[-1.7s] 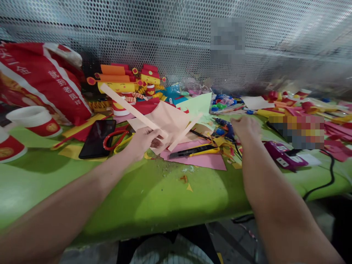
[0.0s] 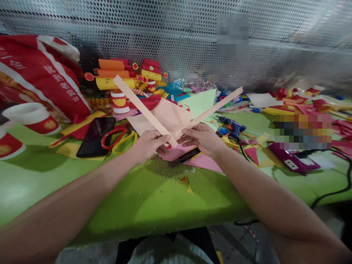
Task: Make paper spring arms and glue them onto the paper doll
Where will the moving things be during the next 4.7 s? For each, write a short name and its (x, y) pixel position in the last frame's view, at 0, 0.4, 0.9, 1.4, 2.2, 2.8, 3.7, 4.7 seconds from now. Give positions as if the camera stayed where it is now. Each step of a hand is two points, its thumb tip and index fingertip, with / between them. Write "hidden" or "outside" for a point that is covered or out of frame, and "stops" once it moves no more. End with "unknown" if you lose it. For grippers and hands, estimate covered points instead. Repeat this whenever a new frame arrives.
peach paper strip: (146, 111) (140, 108) (142, 108) (143, 109) (143, 106) (144, 103) (151, 95) (214, 178)
right hand: (179, 133)/(180, 135) (175, 140)/(175, 136) (172, 141)/(173, 138) (173, 140)/(173, 139) (172, 139)/(173, 138) (170, 139)/(174, 144) stops

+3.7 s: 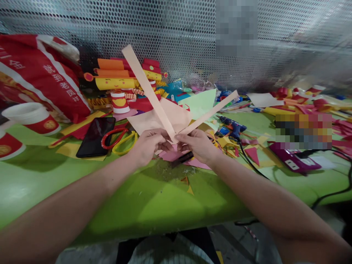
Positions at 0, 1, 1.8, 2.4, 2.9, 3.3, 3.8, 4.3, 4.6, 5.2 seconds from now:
peach paper strip: (151, 95) (215, 179) (201, 174) (200, 167) (198, 164) (202, 167) (203, 166) (203, 166) (204, 177) (205, 168)
peach paper strip: (208, 114) (203, 113) (203, 115) (211, 109) (222, 162) (154, 185) (153, 183) (148, 173) (144, 171) (141, 175)
left hand: (168, 143)/(175, 141) (174, 142)/(174, 147) (171, 142)/(172, 146) (171, 143)/(171, 147) (170, 140)/(170, 144) (172, 140)/(172, 144) (172, 142)/(175, 146) (174, 143)/(175, 148) (176, 144)/(176, 152) (175, 144)/(174, 148)
right hand: (173, 138)/(174, 141) (171, 139)/(174, 144) (172, 143)/(173, 143) (172, 141)/(171, 142) (177, 140)/(171, 140) (174, 140)/(174, 143) (173, 140)/(177, 144) (173, 139)/(178, 144) (175, 140)/(180, 147) (179, 138)/(179, 141)

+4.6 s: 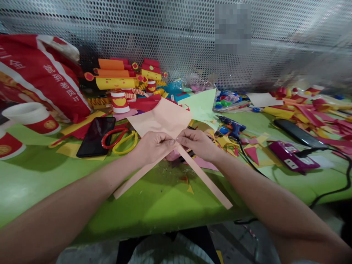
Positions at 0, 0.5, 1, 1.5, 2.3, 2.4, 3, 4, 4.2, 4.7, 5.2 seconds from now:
peach paper strip: (203, 176) (205, 167) (211, 143) (146, 118) (147, 114) (147, 115) (145, 117) (138, 126) (142, 119) (136, 122) (133, 124)
peach paper strip: (144, 170) (141, 175) (139, 173) (147, 178) (149, 175) (148, 175) (154, 176) (156, 172) (153, 174) (161, 174) (166, 183)
left hand: (176, 143)/(176, 151) (174, 144)/(174, 147) (174, 143)/(172, 146) (175, 148)/(176, 149) (176, 145)/(176, 146) (176, 145)/(177, 146) (175, 144)/(173, 149) (176, 135)/(176, 143) (176, 139)/(176, 148) (174, 135)/(174, 139) (174, 134)/(173, 137)
right hand: (175, 139)/(180, 147) (178, 138)/(179, 141) (174, 146)/(175, 147) (172, 145)/(178, 150) (174, 137)/(179, 148) (175, 137)/(179, 148) (174, 140)/(179, 147) (174, 137)/(175, 143) (174, 138)/(175, 144) (177, 136)/(176, 135) (175, 141)/(171, 142)

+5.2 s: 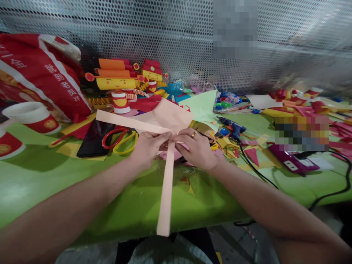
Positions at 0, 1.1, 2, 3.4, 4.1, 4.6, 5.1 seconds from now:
peach paper strip: (134, 125) (139, 124) (149, 111) (198, 166) (194, 161) (191, 161) (187, 153)
peach paper strip: (167, 183) (196, 108) (207, 117) (206, 116) (205, 119) (193, 163) (177, 170)
left hand: (175, 135)/(174, 138) (177, 139)/(176, 141) (176, 141)/(175, 147) (175, 140)/(174, 146) (174, 144)/(173, 150) (172, 138)/(172, 145) (172, 137)/(174, 141)
right hand: (176, 142)/(172, 143) (174, 138)/(179, 140) (174, 136)/(176, 144) (174, 140)/(172, 143) (172, 145)/(172, 144) (177, 142)/(170, 139) (176, 141)/(168, 139)

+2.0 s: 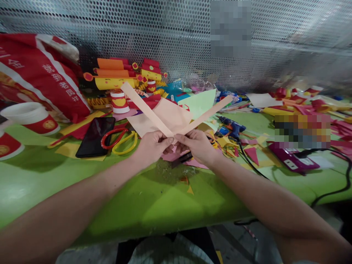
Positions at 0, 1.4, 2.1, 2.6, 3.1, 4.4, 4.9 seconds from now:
peach paper strip: (147, 111) (197, 166) (193, 161) (190, 161) (186, 152) (196, 158) (200, 165)
peach paper strip: (206, 116) (205, 116) (204, 119) (193, 163) (176, 170) (154, 166) (151, 161)
right hand: (173, 136)/(175, 143) (173, 140)/(171, 143) (171, 145)/(171, 144) (176, 141)/(169, 138) (175, 141)/(168, 138) (176, 138)/(176, 145) (179, 145)/(175, 140)

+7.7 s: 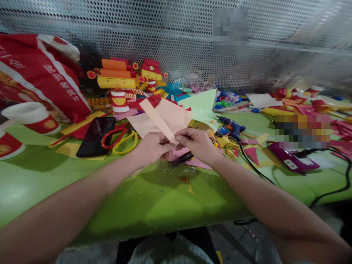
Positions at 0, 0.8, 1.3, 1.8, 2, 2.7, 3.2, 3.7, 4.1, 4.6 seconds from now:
peach paper strip: (159, 122) (146, 125) (146, 129) (149, 129) (150, 127) (154, 121) (196, 159) (191, 160) (192, 160) (188, 156)
peach paper strip: (146, 166) (164, 164) (198, 113) (194, 113) (198, 113) (192, 117) (194, 116) (198, 120) (200, 119) (196, 121)
left hand: (175, 146)/(174, 150) (173, 136)/(174, 142) (176, 137)/(177, 140) (175, 140)/(176, 147) (177, 140)/(176, 148) (171, 137)/(175, 144) (180, 138)/(175, 145) (176, 135)/(175, 146) (176, 136)/(175, 146) (171, 137)/(172, 145)

